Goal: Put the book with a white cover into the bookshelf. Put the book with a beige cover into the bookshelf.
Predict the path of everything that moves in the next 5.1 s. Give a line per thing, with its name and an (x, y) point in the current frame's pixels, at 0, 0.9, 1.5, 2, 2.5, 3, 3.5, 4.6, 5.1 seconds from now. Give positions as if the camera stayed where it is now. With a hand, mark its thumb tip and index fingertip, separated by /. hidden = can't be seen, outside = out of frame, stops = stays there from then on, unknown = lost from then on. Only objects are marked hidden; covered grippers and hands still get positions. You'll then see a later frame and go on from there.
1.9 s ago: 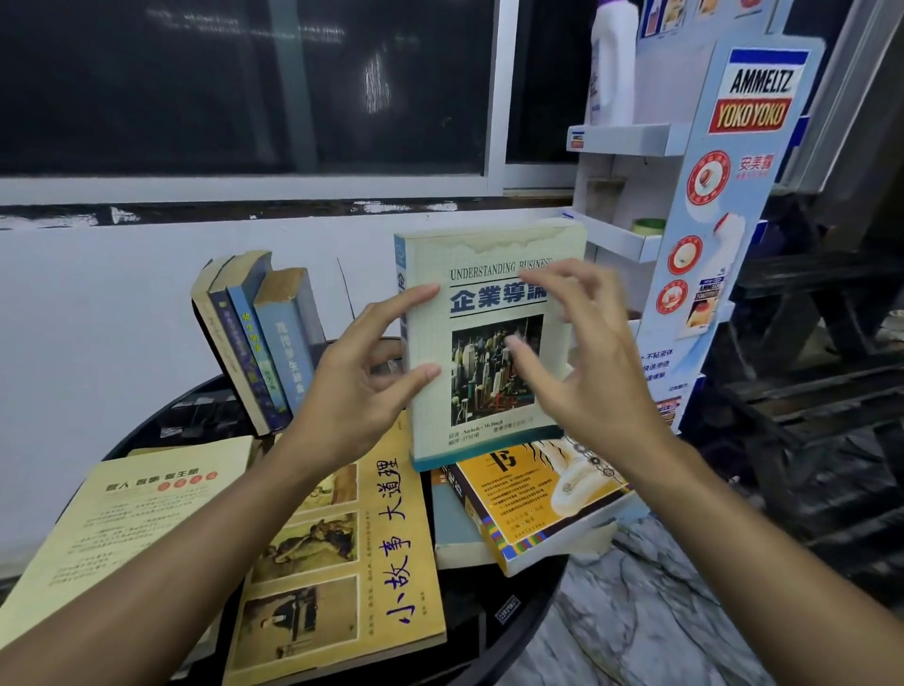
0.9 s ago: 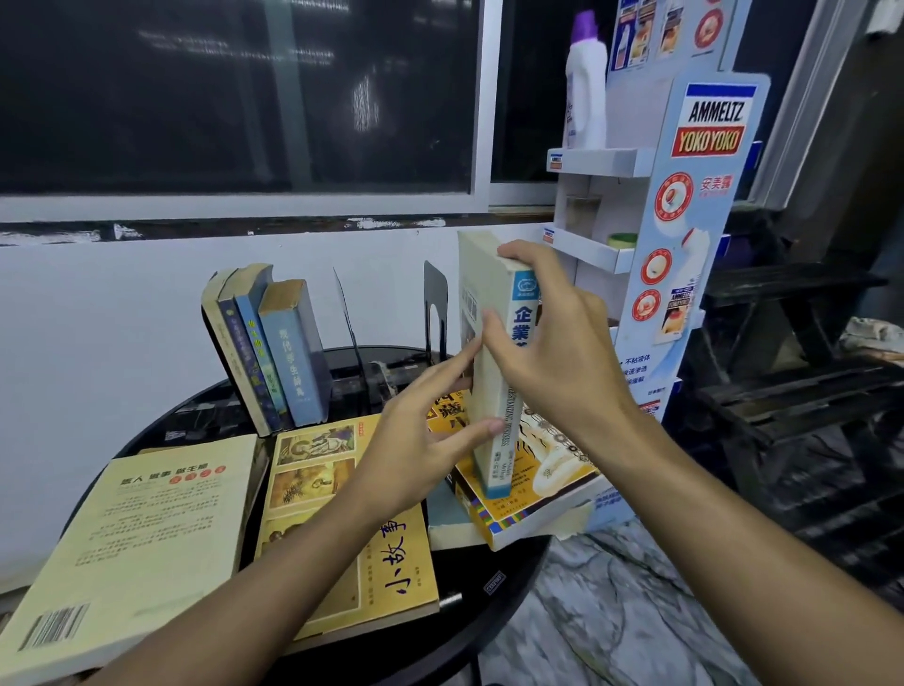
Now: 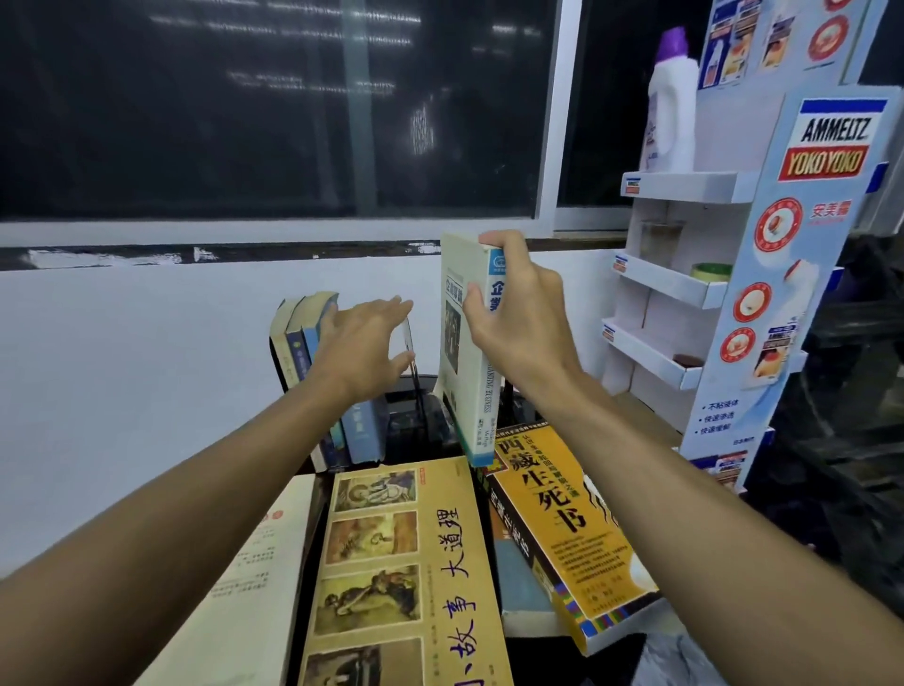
white book with blue lettering: (470, 351) (438, 353) (428, 360) (425, 363) stops
beige paperback book: (247, 594) (247, 594) (247, 594) (247, 594) (247, 594) (247, 594) (247, 594) (98, 673) (62, 656)
left hand: (413, 348)/(408, 294) (420, 343)/(407, 304) (421, 339)/(410, 298) (418, 344)/(411, 305) (420, 339)/(418, 315) (418, 341)/(413, 318) (374, 373)/(374, 333) (199, 579)/(190, 512) (201, 542)/(183, 454)
right hand: (467, 287)/(485, 240) (438, 316)/(453, 284) (429, 325)/(441, 295) (424, 368)/(417, 294) (422, 367)/(418, 295) (421, 367)/(416, 295) (398, 389)/(418, 297) (240, 588)/(291, 485) (259, 522)/(303, 407)

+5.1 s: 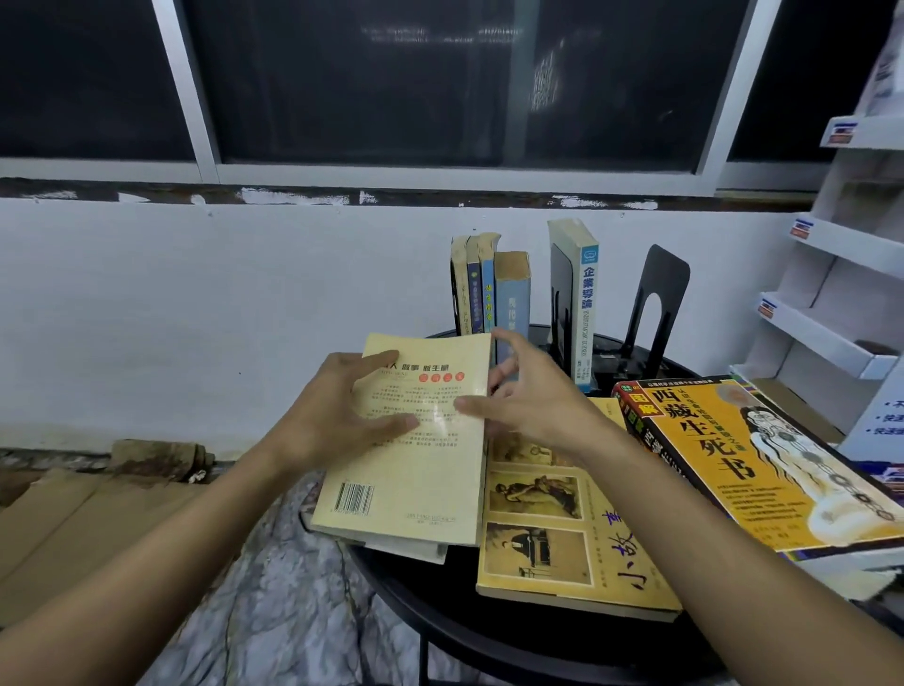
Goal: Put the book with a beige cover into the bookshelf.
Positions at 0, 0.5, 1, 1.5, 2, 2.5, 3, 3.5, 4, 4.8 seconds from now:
beige paperback book: (412, 438) (489, 379) (585, 325) (585, 320) (565, 301) (546, 292) (536, 301) (535, 310) stops
left hand: (415, 416)/(395, 350) (486, 362)/(470, 266) (558, 314)/(548, 236) (516, 299)/(520, 265) (508, 301)/(509, 265) stops
right hand: (459, 409)/(488, 326) (522, 329)/(544, 255) (604, 273)/(636, 199) (596, 276)/(620, 212) (568, 265)/(585, 201) (548, 273)/(559, 222) (537, 297)/(547, 256) (535, 307)/(535, 255) (533, 315)/(527, 255) (533, 318)/(527, 251)

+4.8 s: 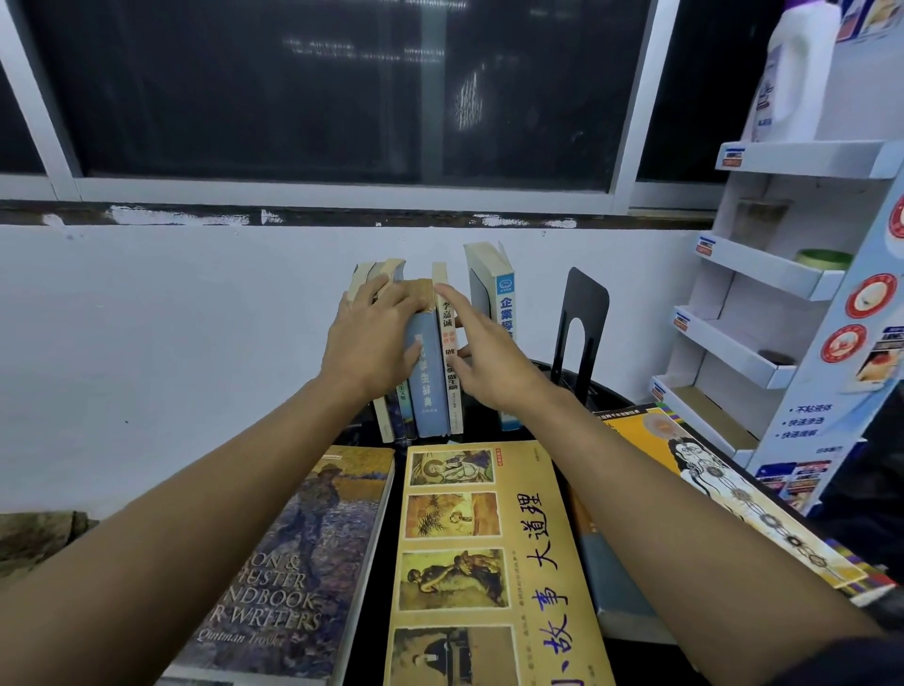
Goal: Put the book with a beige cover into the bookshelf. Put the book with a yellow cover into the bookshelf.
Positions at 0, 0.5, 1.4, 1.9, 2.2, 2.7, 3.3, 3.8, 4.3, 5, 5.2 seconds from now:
yellow book with four pictures: (487, 557) (487, 557) (480, 562) (481, 557) (481, 538) (477, 445) (461, 421) (500, 449) (520, 442) (536, 428) (530, 424)
left hand: (421, 343)/(422, 300) (420, 358)/(426, 308) (461, 556)/(447, 482) (448, 567)/(435, 481) (419, 552)/(413, 459) (405, 464)/(412, 361) (419, 468)/(424, 389) (479, 520)/(484, 424) (540, 549)/(515, 438) (450, 377)/(437, 314) (441, 333)/(429, 266)
right hand: (450, 356)/(437, 281) (459, 394)/(464, 322) (533, 554)/(535, 492) (523, 556)/(540, 487) (518, 527)/(520, 446) (530, 444)/(537, 371) (503, 419)/(514, 349) (485, 472)/(526, 320) (541, 439)/(571, 334) (556, 371)/(576, 289) (549, 358)/(567, 275)

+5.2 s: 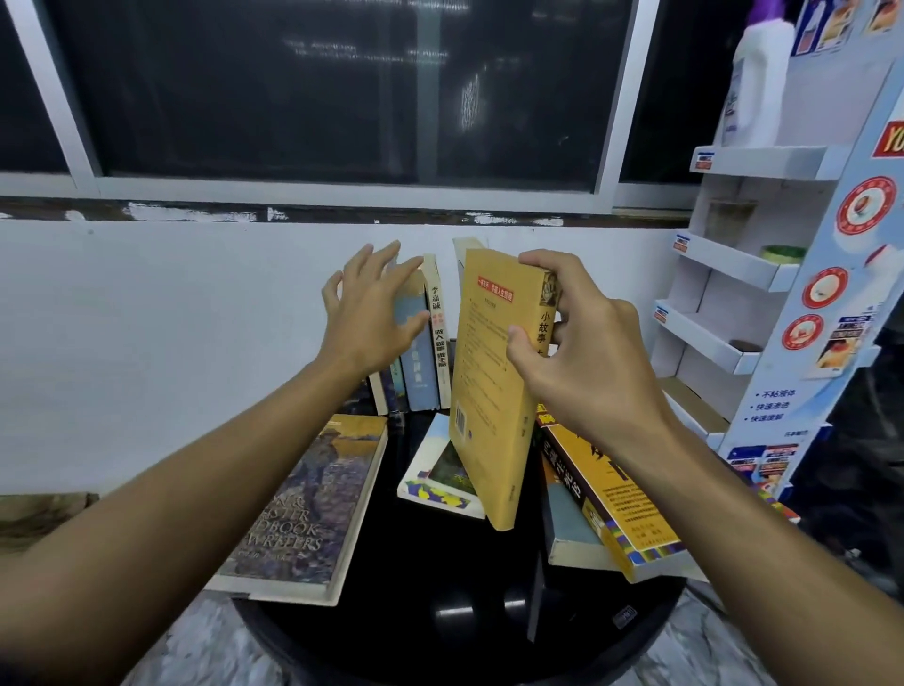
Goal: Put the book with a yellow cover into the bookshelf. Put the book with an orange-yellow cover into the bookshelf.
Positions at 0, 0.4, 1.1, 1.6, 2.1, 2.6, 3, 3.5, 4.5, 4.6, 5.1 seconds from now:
yellow book with four pictures: (499, 385) (492, 372) (465, 324) (455, 322) (442, 292) (446, 318) (447, 321) (444, 323) (451, 315) stops
orange-yellow book with black spine: (636, 495) (636, 495) (636, 495) (636, 495) (636, 495) (636, 495) (636, 495) (636, 495) (636, 495) (636, 495) (689, 471)
left hand: (428, 313)/(417, 255) (441, 310)/(434, 267) (425, 301)/(419, 269) (425, 302)/(419, 269) (422, 304)/(413, 271) (423, 302)/(414, 269) (422, 301)/(414, 270) (426, 302)/(419, 270) (429, 312)/(425, 272) (441, 321)/(440, 282) (560, 424)/(549, 391)
right hand: (508, 324)/(522, 256) (494, 305)/(500, 239) (465, 266)/(468, 210) (455, 286)/(459, 232) (440, 250)/(443, 194) (445, 295)/(448, 250) (441, 290)/(446, 245) (442, 318)/(425, 250) (462, 328)/(464, 256) (486, 336)/(481, 280) (612, 420)/(614, 392)

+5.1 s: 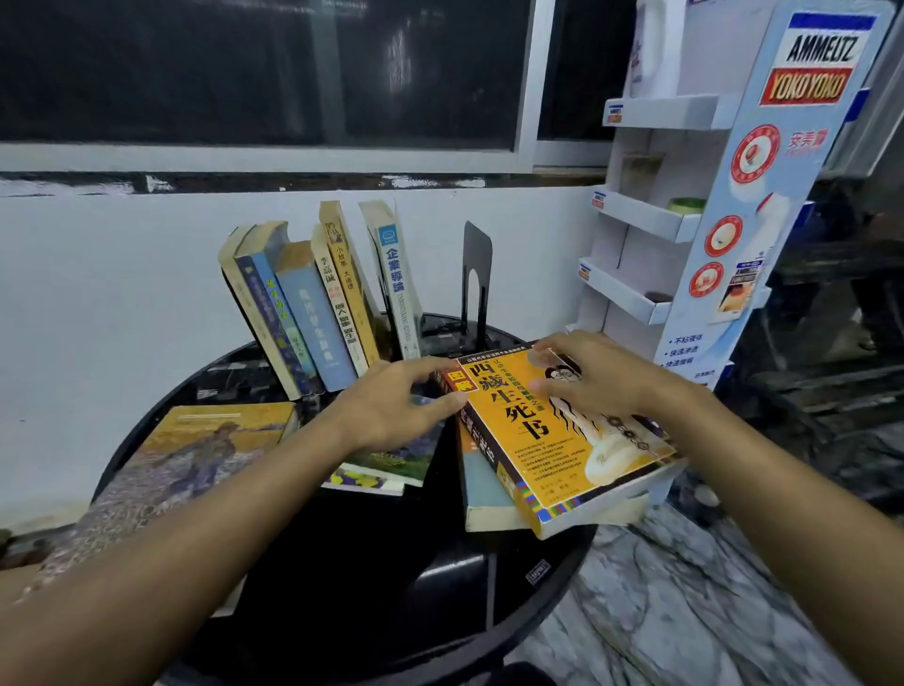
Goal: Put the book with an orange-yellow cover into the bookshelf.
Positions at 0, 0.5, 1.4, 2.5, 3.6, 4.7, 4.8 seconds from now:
orange-yellow book with black spine: (558, 431) (563, 434) (556, 397) (541, 322) (607, 358) (444, 346) (419, 340)
left hand: (470, 391)/(462, 357) (490, 405)/(471, 374) (476, 377)/(460, 306) (470, 352)/(473, 273) (586, 437)/(560, 355) (343, 285)/(328, 222) (338, 279)/(325, 213)
right hand: (525, 381)/(529, 352) (538, 390)/(537, 357) (555, 365)/(562, 319) (519, 327)/(541, 236) (565, 327)/(618, 217) (475, 259)/(505, 176) (460, 261)/(489, 175)

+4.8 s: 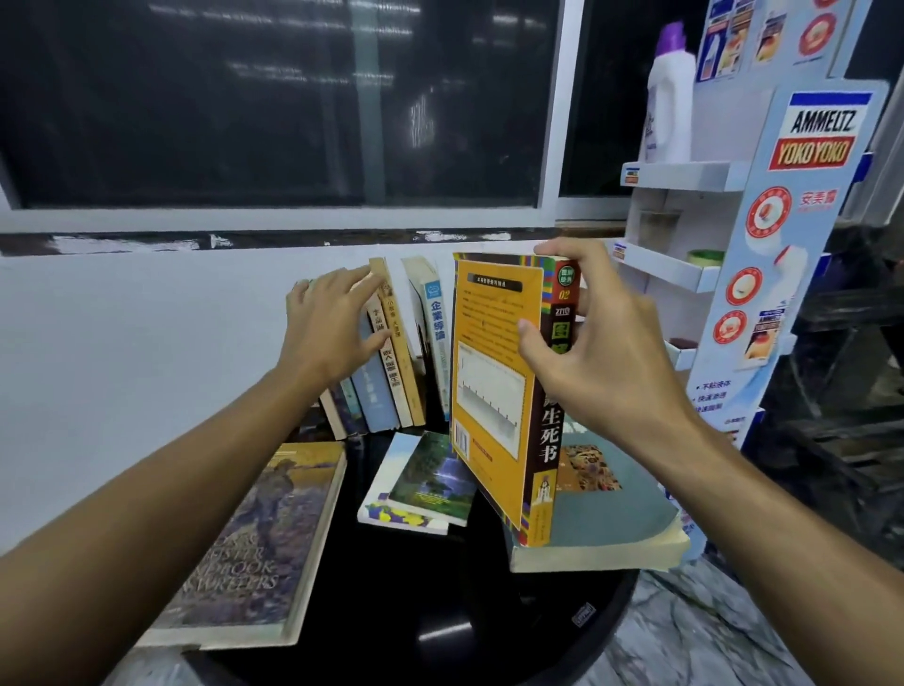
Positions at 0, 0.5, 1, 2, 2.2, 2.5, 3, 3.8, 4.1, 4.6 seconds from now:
orange-yellow book with black spine: (511, 393) (458, 382) (433, 366) (402, 327) (401, 326) (400, 326) (405, 334) (378, 209) (371, 212) (382, 254)
left hand: (390, 330)/(381, 272) (387, 321)/(380, 281) (389, 312)/(375, 275) (379, 312)/(370, 276) (380, 312)/(370, 277) (371, 308)/(367, 275) (378, 311)/(367, 275) stops
right hand: (514, 320)/(539, 251) (454, 310)/(473, 243) (405, 293)/(413, 235) (389, 286)/(388, 235) (388, 292)/(387, 243) (383, 299)/(380, 250) (389, 312)/(390, 265) (360, 155)/(375, 82) (349, 159)/(365, 88) (366, 219)/(379, 161)

